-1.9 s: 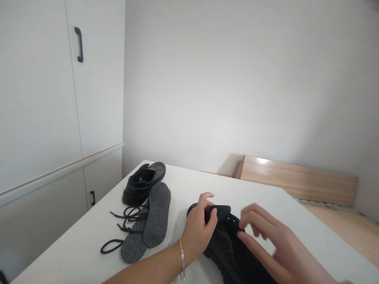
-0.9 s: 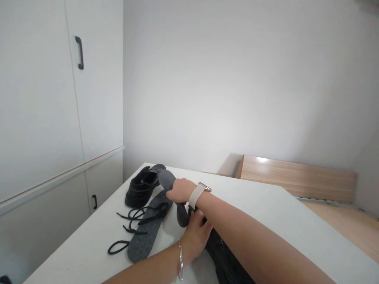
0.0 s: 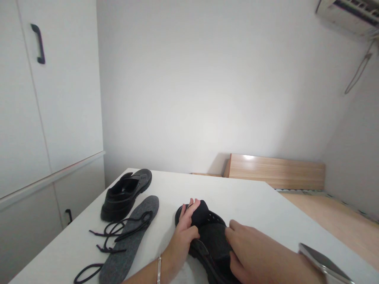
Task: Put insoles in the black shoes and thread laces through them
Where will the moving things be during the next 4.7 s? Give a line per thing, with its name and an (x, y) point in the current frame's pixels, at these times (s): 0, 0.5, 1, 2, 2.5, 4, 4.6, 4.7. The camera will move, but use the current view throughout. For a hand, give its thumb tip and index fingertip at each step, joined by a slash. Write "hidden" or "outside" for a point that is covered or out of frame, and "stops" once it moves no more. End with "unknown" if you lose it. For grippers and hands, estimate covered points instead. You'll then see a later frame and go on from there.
black leather shoe: (207, 246) (204, 246) (203, 246) (201, 236) (199, 240) (202, 230) stops
black shoelace: (121, 230) (121, 230) (121, 230) (121, 230) (121, 230) (196, 201) (209, 188) (209, 188)
left hand: (197, 235)/(200, 202) (196, 237)/(200, 202) (193, 236)/(204, 202) (190, 231)/(207, 202) (198, 210)/(201, 223) (204, 184)/(205, 187) (190, 192)/(185, 202) (185, 190)/(180, 200)
right hand: (240, 252)/(230, 255) (216, 241)/(210, 248) (211, 254)/(206, 246) (203, 262)/(207, 265) (213, 232)/(204, 230) (214, 207)/(205, 193) (242, 180)/(239, 188) (243, 180)/(239, 189)

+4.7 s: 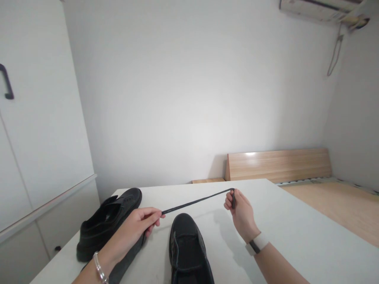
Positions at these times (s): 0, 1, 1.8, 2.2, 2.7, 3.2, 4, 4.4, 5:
black shoelace: (197, 200) (191, 219) (190, 214) (187, 214) (190, 218) (194, 219) stops
left hand: (165, 210)/(163, 223) (163, 221)/(168, 207) (162, 233)/(162, 235) (159, 241)/(163, 241) (166, 239)/(171, 235) (166, 234)/(166, 236) (168, 236)/(168, 239) (168, 238)/(166, 242) (171, 238)/(169, 242)
right hand: (231, 186)/(230, 197) (205, 204)/(205, 208) (205, 232)/(204, 232) (200, 229)/(203, 232) (197, 231)/(202, 233) (201, 235)/(203, 236) (206, 233)/(202, 233) stops

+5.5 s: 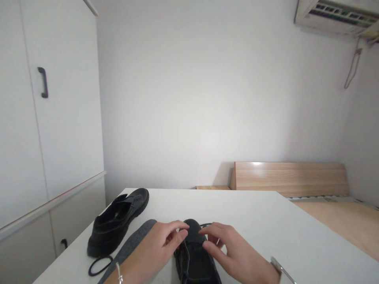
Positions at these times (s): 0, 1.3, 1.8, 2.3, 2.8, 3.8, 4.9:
black leather shoe: (196, 257) (198, 263) (198, 263) (198, 263) (198, 263) (203, 262) (198, 252)
black shoelace: (205, 226) (192, 237) (188, 238) (192, 202) (218, 219) (213, 178) (214, 190)
left hand: (189, 233)/(191, 239) (184, 222)/(166, 247) (180, 216)/(178, 221) (199, 175)/(197, 172) (204, 215)/(201, 214) (222, 255)/(210, 215) (218, 185)/(222, 185)
right hand: (204, 246)/(200, 243) (205, 223)/(202, 227) (200, 238)/(194, 239) (204, 246)/(195, 254) (244, 188)/(241, 187) (245, 110)/(247, 100) (240, 174)/(235, 176)

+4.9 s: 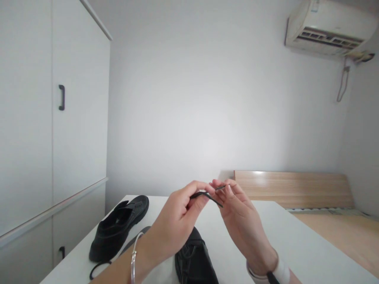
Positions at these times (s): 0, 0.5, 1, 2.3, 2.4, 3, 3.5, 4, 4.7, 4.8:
black leather shoe: (194, 261) (194, 261) (194, 261) (194, 261) (194, 261) (194, 261) (194, 261) (193, 256) (198, 270) (195, 261)
black shoelace: (206, 196) (192, 238) (193, 241) (195, 241) (196, 241) (197, 241) (197, 240) (199, 241) (198, 237) (199, 238)
left hand: (208, 192)/(213, 192) (117, 188)/(126, 195) unknown
right hand: (228, 182)/(225, 184) (275, 204)/(273, 205) (248, 220)/(245, 221) (207, 244)/(208, 253) (208, 243)/(208, 252) (207, 246)/(205, 251) (206, 259)/(200, 253) (211, 257)/(197, 252) (208, 252)/(194, 246) (205, 237)/(197, 237)

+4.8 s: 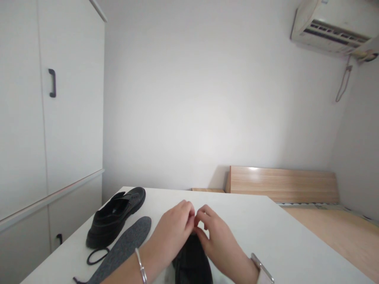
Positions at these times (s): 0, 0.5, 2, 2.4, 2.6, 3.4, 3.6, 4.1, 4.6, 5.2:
black leather shoe: (192, 257) (192, 257) (192, 257) (192, 257) (192, 257) (187, 242) (188, 242) (191, 249) (187, 248) (187, 248)
black shoelace: (194, 228) (195, 204) (191, 229) (191, 230) (191, 230) (191, 231) (194, 232) (194, 231) (192, 220) (187, 216)
left hand: (188, 216)/(193, 219) (200, 169)/(203, 171) (160, 219)/(163, 224) (173, 241)/(175, 245) (173, 243)/(176, 247) (179, 243)/(183, 243) (182, 254)/(189, 245) (182, 240)/(190, 247) (191, 198)/(193, 207) (193, 190)/(193, 197)
right hand: (200, 227)/(192, 227) (203, 175)/(201, 176) (224, 216)/(221, 216) (207, 238)/(201, 241) (208, 240)/(202, 243) (201, 243)/(195, 244) (198, 258)/(190, 245) (204, 249)/(192, 247) (198, 198)/(195, 202) (191, 197)/(188, 192)

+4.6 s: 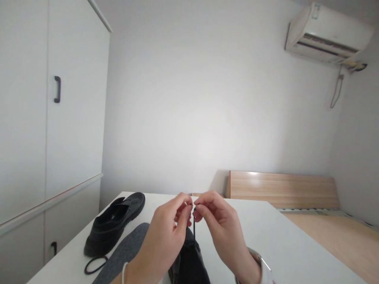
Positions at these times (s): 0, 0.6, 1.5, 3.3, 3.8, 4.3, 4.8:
black leather shoe: (190, 261) (190, 261) (190, 261) (186, 246) (189, 246) stops
black shoelace: (194, 226) (188, 222) (188, 244) (188, 239) (190, 241) (191, 242) (193, 235)
left hand: (193, 204)/(194, 212) (193, 195)/(194, 202) (167, 232)/(168, 240) (183, 248)/(187, 256) (191, 235)/(192, 239) (196, 243)/(193, 254) (196, 233)/(197, 237)
right hand: (199, 204)/(197, 208) (192, 202)/(189, 198) (216, 220)/(215, 227) (196, 249)/(189, 254) (199, 243)/(194, 244) (195, 249)/(190, 236) (198, 241)/(195, 243)

